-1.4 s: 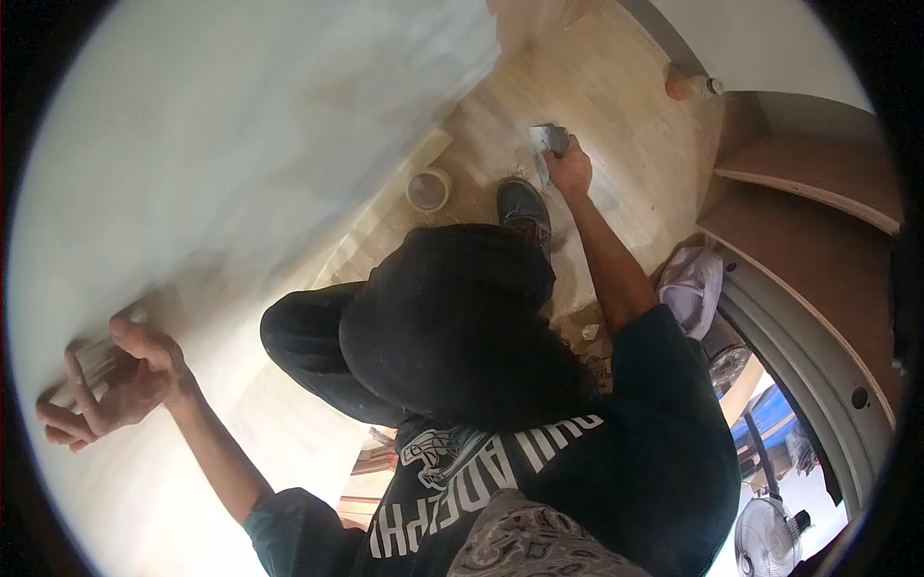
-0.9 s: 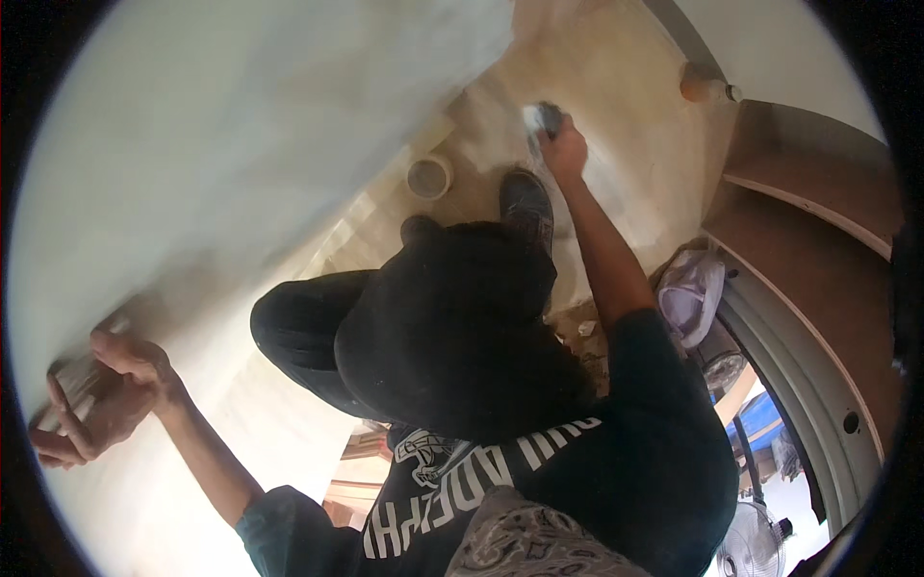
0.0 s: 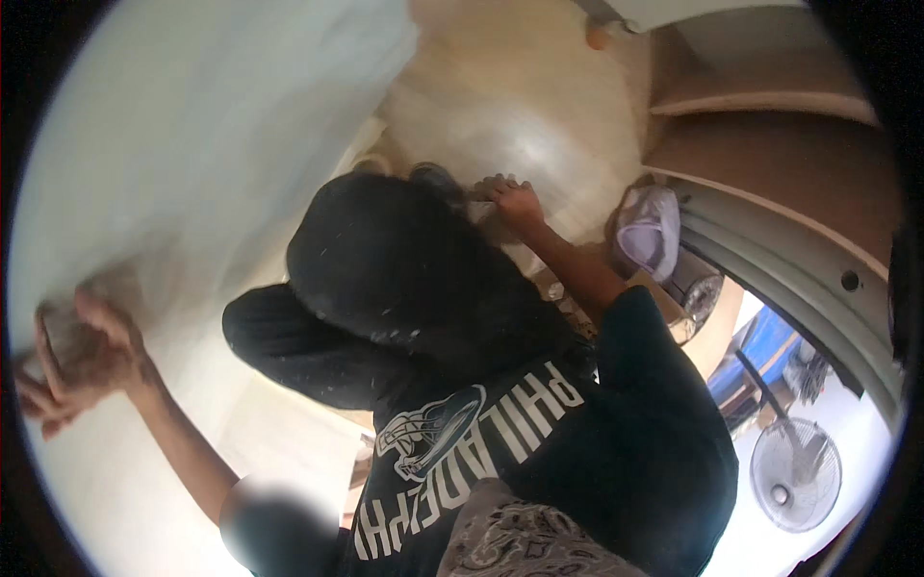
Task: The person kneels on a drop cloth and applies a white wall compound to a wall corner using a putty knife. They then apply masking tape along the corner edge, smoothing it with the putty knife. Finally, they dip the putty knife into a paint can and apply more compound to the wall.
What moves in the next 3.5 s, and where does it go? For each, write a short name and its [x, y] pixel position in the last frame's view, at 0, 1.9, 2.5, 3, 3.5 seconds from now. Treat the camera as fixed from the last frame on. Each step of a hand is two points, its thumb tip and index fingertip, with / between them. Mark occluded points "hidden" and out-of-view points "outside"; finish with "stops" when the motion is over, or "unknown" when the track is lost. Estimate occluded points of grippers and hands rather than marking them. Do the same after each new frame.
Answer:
flat metal putty scraper: [482, 193] hidden hidden [483, 196] [597, 121]
right hand: [498, 200]/[485, 191] [512, 232]/[506, 216] [511, 259]/[509, 241] [497, 200]/[496, 178] [610, 119]/[602, 103]

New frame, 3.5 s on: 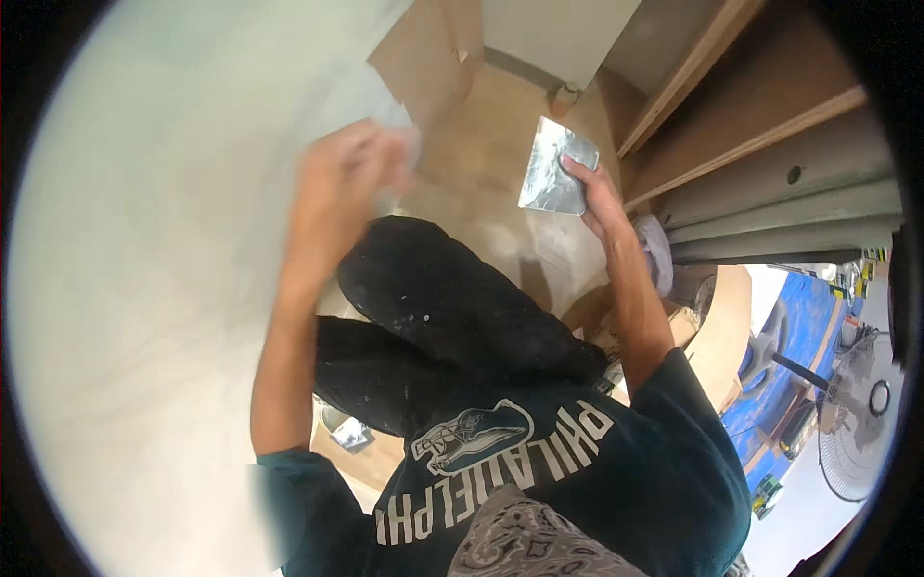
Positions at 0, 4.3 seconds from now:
flat metal putty scraper: [556, 169] [463, 151]
left hand: [389, 142]/[392, 161] [95, 277]/[29, 276]
right hand: [563, 162]/[557, 154] [468, 138]/[466, 137]

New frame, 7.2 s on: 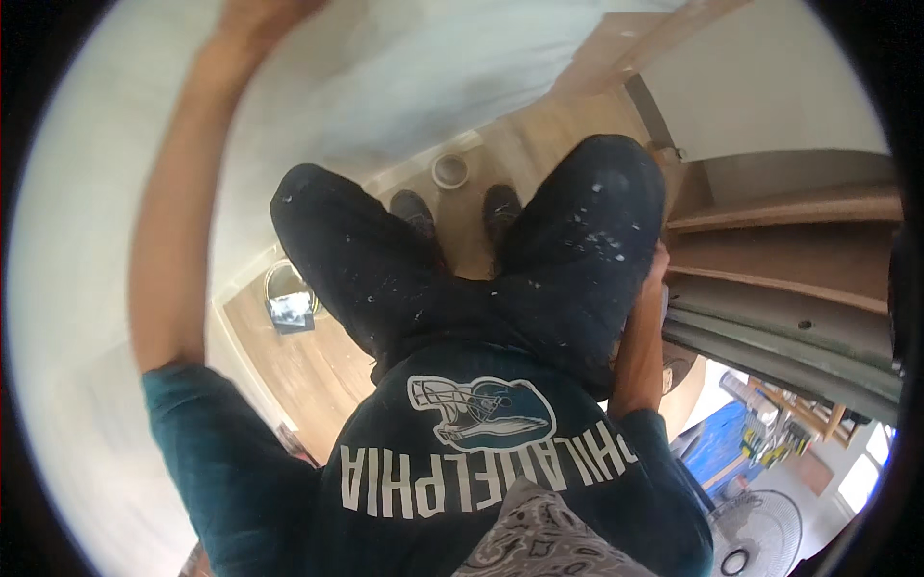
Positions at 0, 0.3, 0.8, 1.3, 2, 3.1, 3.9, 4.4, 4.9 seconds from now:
flat metal putty scraper: [523, 124] [510, 162] [492, 220] [489, 215] [556, 147] [657, 115] [633, 124] [634, 127] [628, 118]
roll of cream masking tape: [450, 172] [450, 172] [449, 165] [479, 157] [570, 95] hidden [633, 73] [633, 75] [628, 67]
left hand: outside [389, 144]/[403, 149] [420, 189]/[411, 194] [425, 160]/[425, 165] [487, 176]/[443, 148] [561, 152]/[522, 114] [554, 149]/[527, 118] [548, 150]/[533, 128] [550, 140]/[520, 113]
right hand: [652, 234]/[640, 228] [604, 228]/[591, 230] [469, 190]/[461, 172] [471, 177]/[473, 167] [552, 113]/[553, 121] [665, 69]/[657, 66] [638, 87]/[637, 91] [631, 88]/[630, 90] [629, 82]/[630, 84]

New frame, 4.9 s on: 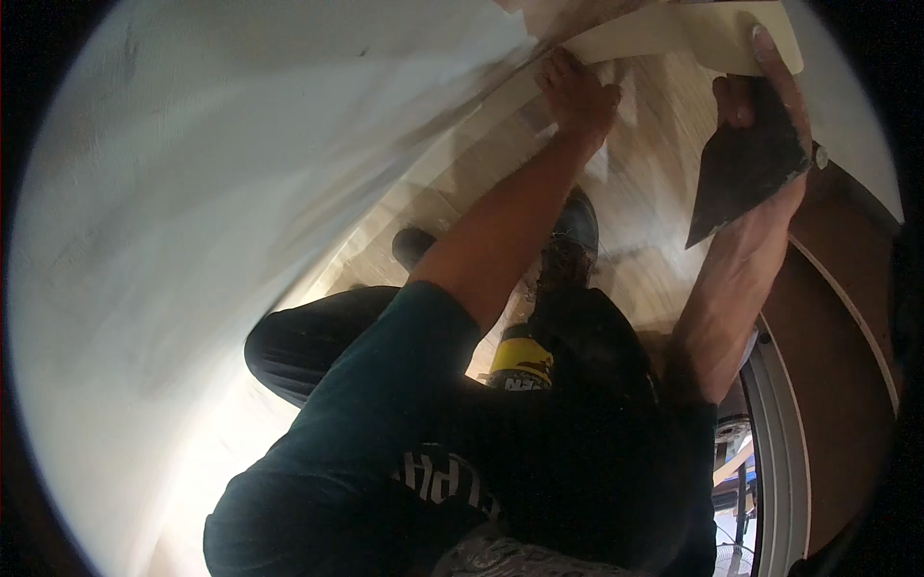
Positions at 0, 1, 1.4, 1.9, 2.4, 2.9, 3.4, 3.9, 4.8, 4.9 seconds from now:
flat metal putty scraper: [744, 162] [742, 165] [732, 160] [733, 155] [729, 153] [771, 164] [760, 154] [757, 153] stops
roll of cream masking tape: [751, 38] hidden hidden hidden [748, 51] [777, 41] [760, 29] [759, 28] [750, 28] [742, 25]
left hand: [620, 89]/[559, 49] [491, 165]/[461, 137] [481, 157]/[438, 143] [576, 124]/[521, 87] [614, 122]/[576, 67] [613, 100]/[542, 64] [620, 93]/[538, 55] [631, 101]/[545, 56] [630, 90]/[544, 52] [626, 91]/[542, 52]
right hand: [752, 47]/[755, 46] [767, 27]/[754, 19] [757, 17]/[747, 19] [762, 18]/[751, 21] [757, 51]/[749, 46] [787, 46]/[780, 38] [777, 45]/[772, 38] [763, 25]/[756, 19] [777, 8]/outside [771, 4]/outside

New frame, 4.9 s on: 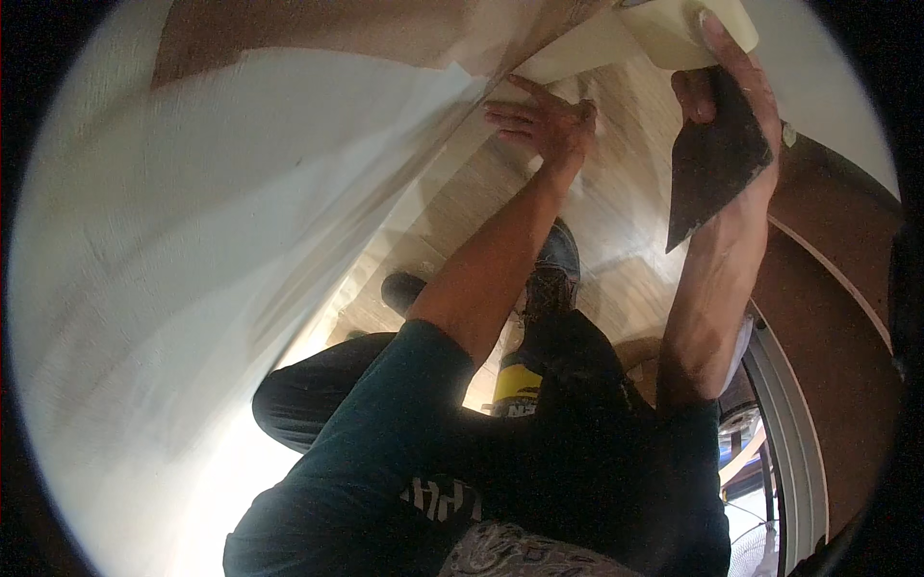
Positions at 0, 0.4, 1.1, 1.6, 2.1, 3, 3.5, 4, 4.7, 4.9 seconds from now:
flat metal putty scraper: [718, 162] [651, 137] [692, 150] [662, 151] [665, 142] [717, 124] [700, 104] [703, 108] [661, 128] [667, 131]
roll of cream masking tape: [694, 29] [654, 27] [696, 31] hidden hidden hidden hidden hidden [666, 21] [671, 28]
left hand: [591, 106]/[503, 80] [579, 111]/[507, 77] [597, 104]/[511, 74] [537, 169]/[483, 138] [598, 146]/[551, 104] [560, 148]/[521, 85] [557, 147]/[520, 87] [596, 132]/[542, 75] [616, 114]/[568, 51] [615, 111]/[570, 47]
right hand: outside [658, 30]/[658, 34] [689, 13]/[683, 13] [657, 28]/[648, 20] [674, 33]/[663, 26] [719, 2]/[711, 2] outside outside [643, 33]/[644, 25] [650, 35]/[650, 25]

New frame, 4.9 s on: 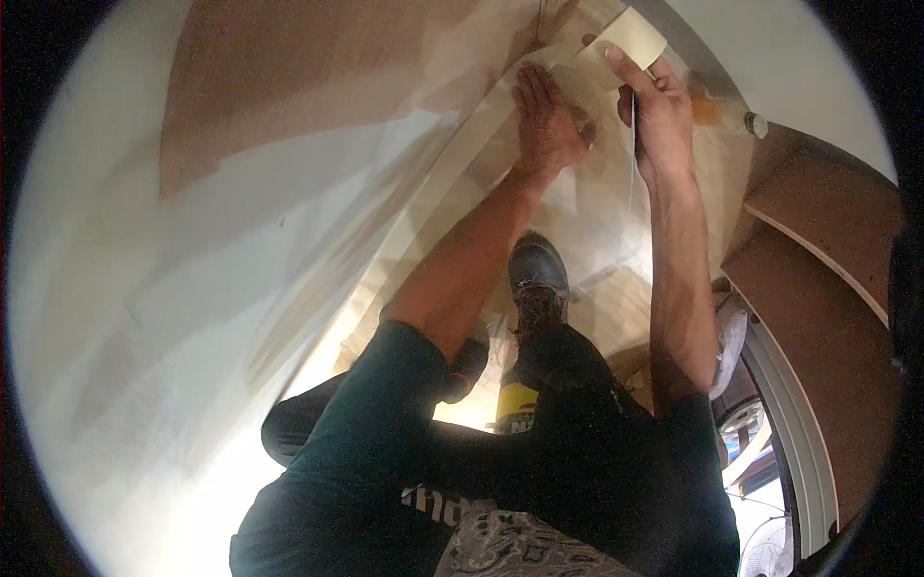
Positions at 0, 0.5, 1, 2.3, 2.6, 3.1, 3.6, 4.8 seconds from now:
flat metal putty scraper: [634, 147] [633, 167] [635, 167] [600, 176] [615, 223] [629, 211] [631, 198] [619, 188]
roll of cream masking tape: [628, 40] [615, 48] [619, 44] [587, 87] [605, 94] [623, 85] [632, 80] [643, 86]
right hand: [607, 52]/[607, 40] [614, 63]/[610, 58] [618, 57]/[613, 50] [570, 116]/[577, 101] [583, 136]/[592, 117] [609, 118]/[610, 114] [617, 103]/[621, 113] [615, 77]/[614, 83]

